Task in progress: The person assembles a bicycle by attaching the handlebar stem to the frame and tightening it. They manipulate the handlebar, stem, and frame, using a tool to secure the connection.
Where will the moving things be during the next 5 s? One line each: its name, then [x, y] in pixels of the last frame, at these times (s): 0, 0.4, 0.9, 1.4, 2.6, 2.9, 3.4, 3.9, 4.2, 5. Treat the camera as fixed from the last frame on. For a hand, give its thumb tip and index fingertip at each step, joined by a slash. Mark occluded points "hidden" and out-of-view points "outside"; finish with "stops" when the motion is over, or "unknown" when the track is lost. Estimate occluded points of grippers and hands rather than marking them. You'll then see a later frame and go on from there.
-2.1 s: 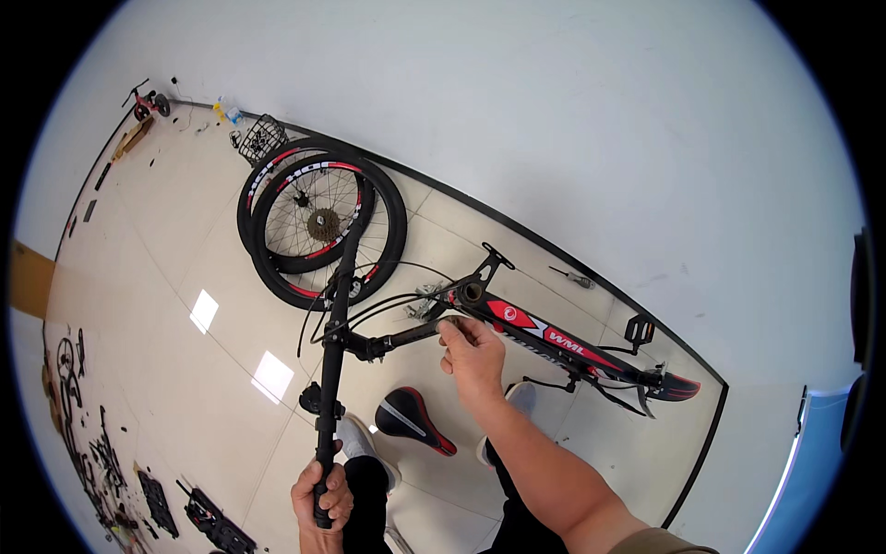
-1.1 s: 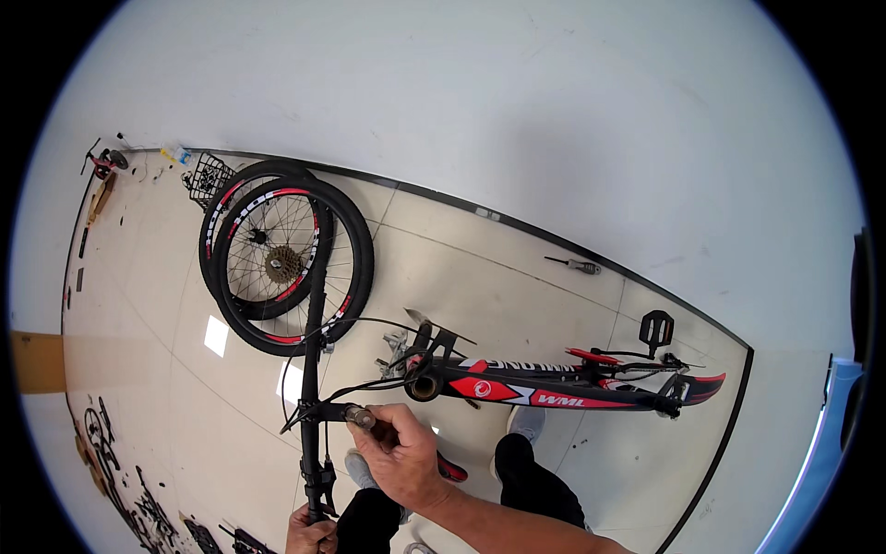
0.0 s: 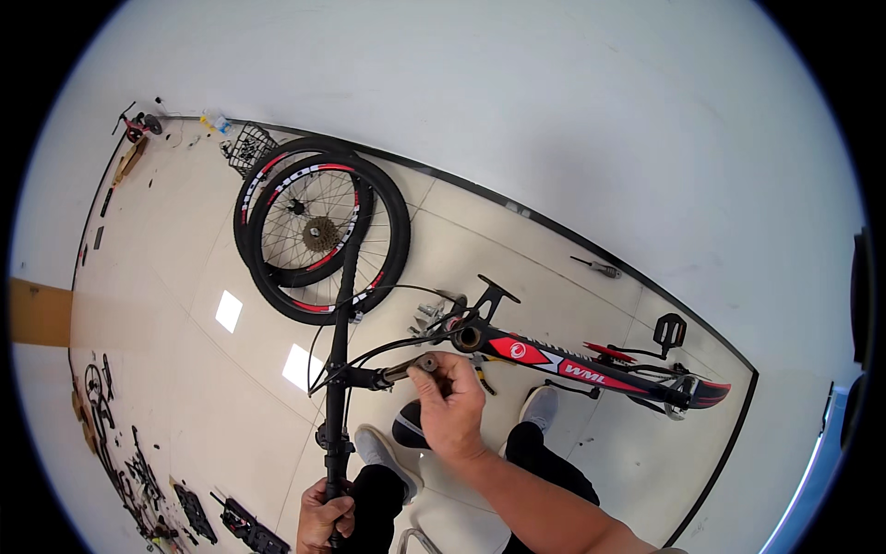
black handlebar with stem: [338, 374] [302, 401] [319, 400] [398, 369] [514, 346] [492, 343] [493, 347] [509, 356] [543, 359] [534, 352]
left hand: [350, 500]/[349, 488] [346, 540]/[342, 518] outside outside outside/[456, 532] outside/[444, 534] [470, 551]/[443, 532] [476, 550]/[448, 532] [452, 499]/[438, 492] [481, 495]/[469, 472]
right hand: [413, 370]/[425, 361] [421, 363]/[418, 365] [440, 339]/[427, 352] [447, 325]/[431, 339] [444, 324]/[428, 344] [443, 329]/[429, 338] [435, 329]/[429, 338] [429, 331]/[428, 336] [455, 353]/[450, 357] [520, 367]/[515, 355]

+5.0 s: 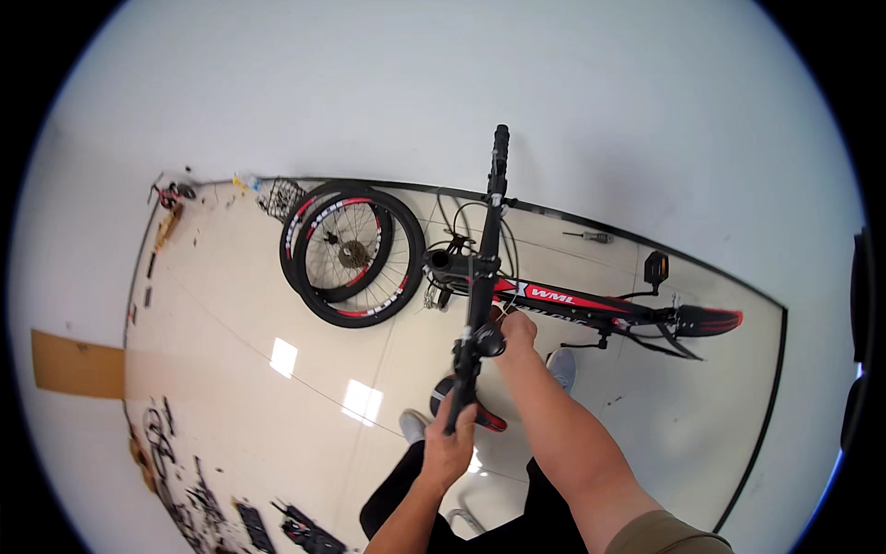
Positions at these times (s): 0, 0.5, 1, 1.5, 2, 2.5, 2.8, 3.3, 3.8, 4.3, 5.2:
small metal hex key: hidden hidden hidden [414, 399] [416, 344] [419, 337] [416, 337] [409, 338] [406, 339] [415, 321] [437, 275]
left hand: [477, 408]/[468, 394] [448, 410]/[441, 393] [456, 414]/[451, 403] [399, 387]/[406, 385] [403, 339]/[423, 343] [409, 336]/[422, 337] [407, 337]/[420, 338] [401, 335]/[410, 337] [397, 341]/[402, 345] [398, 343]/[403, 345] [432, 289]/[428, 273]
right hand: [510, 316]/[504, 306] [525, 317]/[518, 313] [469, 359]/[460, 359] [414, 379]/[412, 380] [415, 347]/[415, 351] [419, 341]/[417, 342] [419, 340]/[416, 342] [412, 340]/[408, 342] [412, 337]/[407, 338] [406, 339]/[399, 346] [419, 334]/[411, 339]

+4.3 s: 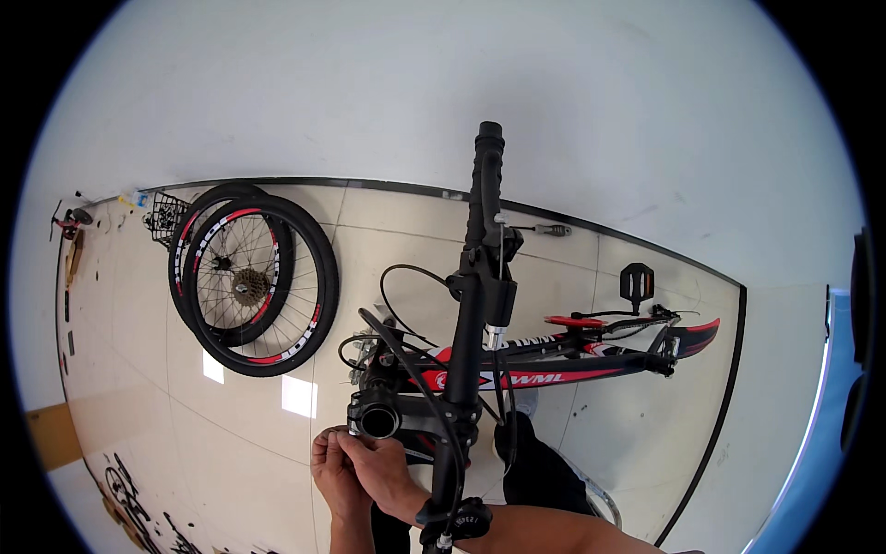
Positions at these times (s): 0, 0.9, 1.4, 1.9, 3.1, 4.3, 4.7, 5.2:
black handlebar with stem: [458, 404] [458, 404] [458, 404] [458, 404] [434, 424] [413, 385] [418, 392] [395, 399]
small metal hex key: [351, 433] [379, 430] hidden hidden hidden hidden hidden hidden
left hand: [333, 436]/[340, 437] [374, 445]/[365, 439] [347, 461]/[336, 453] [416, 536]/[419, 523] [442, 514]/[423, 491] [404, 511]/[382, 486] [403, 518]/[387, 494] [390, 522]/[375, 501]
right hand: [342, 436]/[336, 443] [357, 430]/[348, 435] [355, 441]/[348, 435] [366, 435]/[363, 426] outside/[607, 549] outside outside outside

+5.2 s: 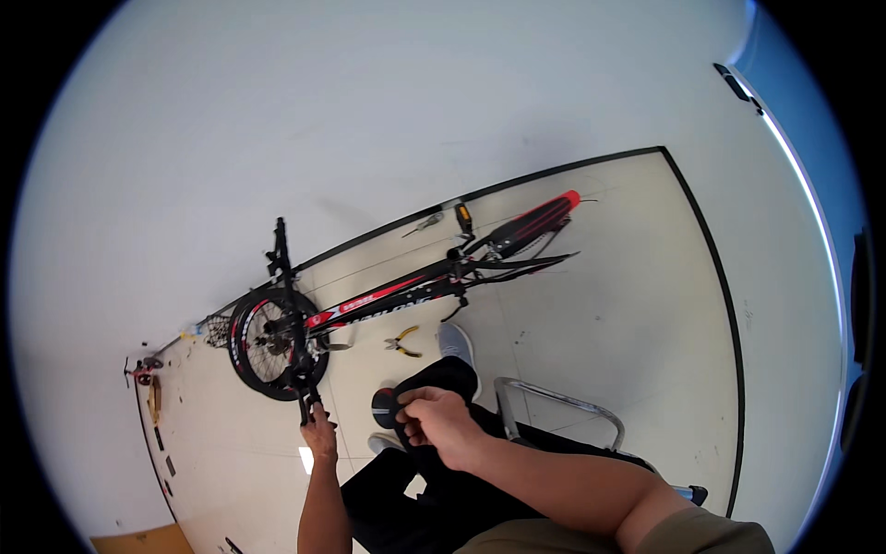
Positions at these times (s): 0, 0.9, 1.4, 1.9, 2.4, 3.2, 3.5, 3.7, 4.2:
left hand: [317, 403]/[319, 401] [322, 390]/[324, 389] [322, 391]/[321, 389] [316, 399]/[325, 403] [353, 370]/[356, 372] [336, 390]/[344, 398] [325, 388]/[337, 400] [326, 387]/[332, 399] [319, 393]/[318, 402]
right hand: [408, 408]/[400, 403] [414, 404]/[406, 405] [411, 401]/[402, 404] [402, 396]/[394, 398] [404, 389]/[396, 391] [410, 393]/[403, 394] stops

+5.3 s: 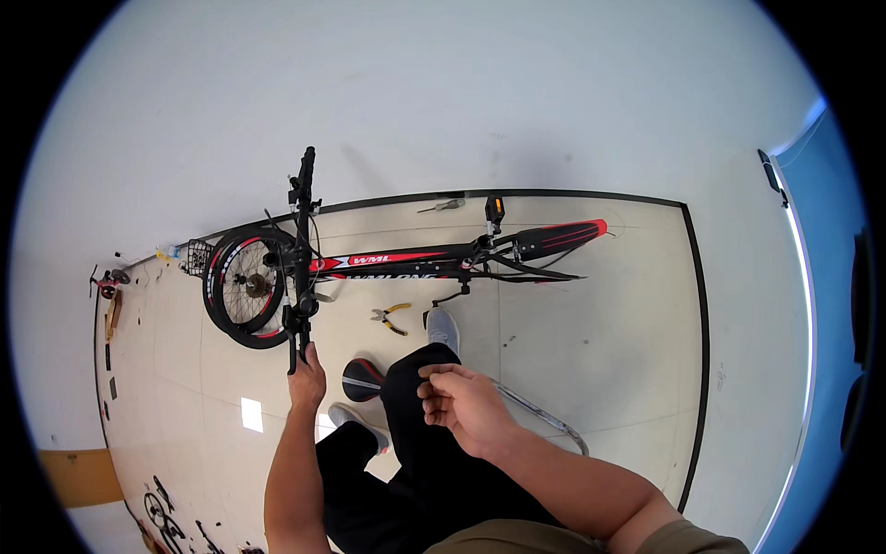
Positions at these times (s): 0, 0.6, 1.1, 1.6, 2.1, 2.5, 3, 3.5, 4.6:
left hand: [311, 344]/[307, 354] [310, 343]/[307, 356] [307, 344]/[305, 356] [306, 343]/[304, 356] [302, 344]/[298, 352] [301, 342]/[296, 350] [296, 351]/[292, 343] [318, 350]/[315, 358] [317, 336]/[313, 344]

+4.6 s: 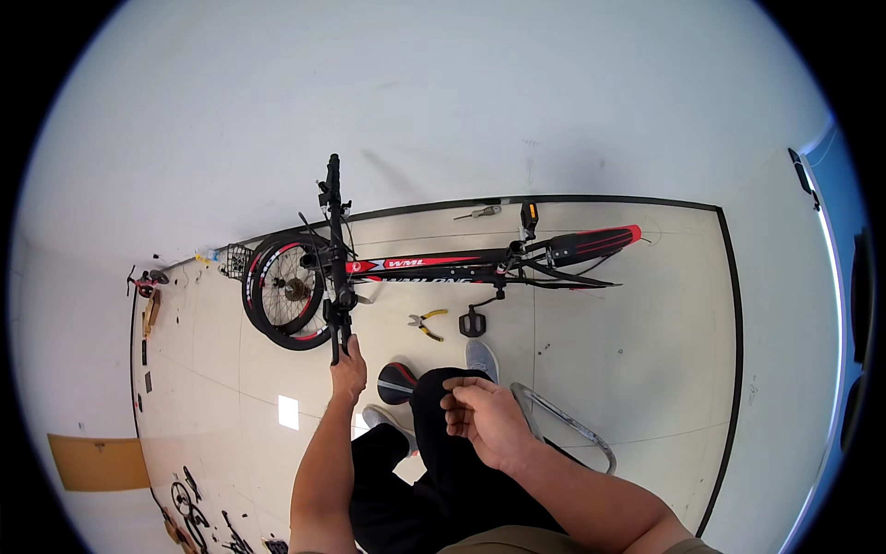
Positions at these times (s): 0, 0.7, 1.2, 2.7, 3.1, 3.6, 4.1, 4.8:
black handlebar with stem: [338, 260] [341, 256] [340, 253] [336, 261] [340, 256] [339, 252] [322, 257] [308, 292]
black and red bicycle frame: [429, 267] [429, 267] [429, 267] [429, 267] [429, 267] [421, 261] [412, 258] [391, 286]
left hand: [353, 335]/[349, 343] [367, 321]/[370, 340] [346, 330]/[349, 349] [347, 358]/[350, 373] [351, 347]/[347, 337] [365, 362]/[356, 342] [362, 360]/[349, 338] [310, 391]/[309, 377]
right hand: [460, 390]/[449, 388] [463, 388]/[452, 386] [461, 391]/[451, 388] [463, 380]/[452, 378] [479, 385]/[467, 381] [478, 268]/[472, 238] [467, 254]/[468, 244] [440, 283]/[442, 271]

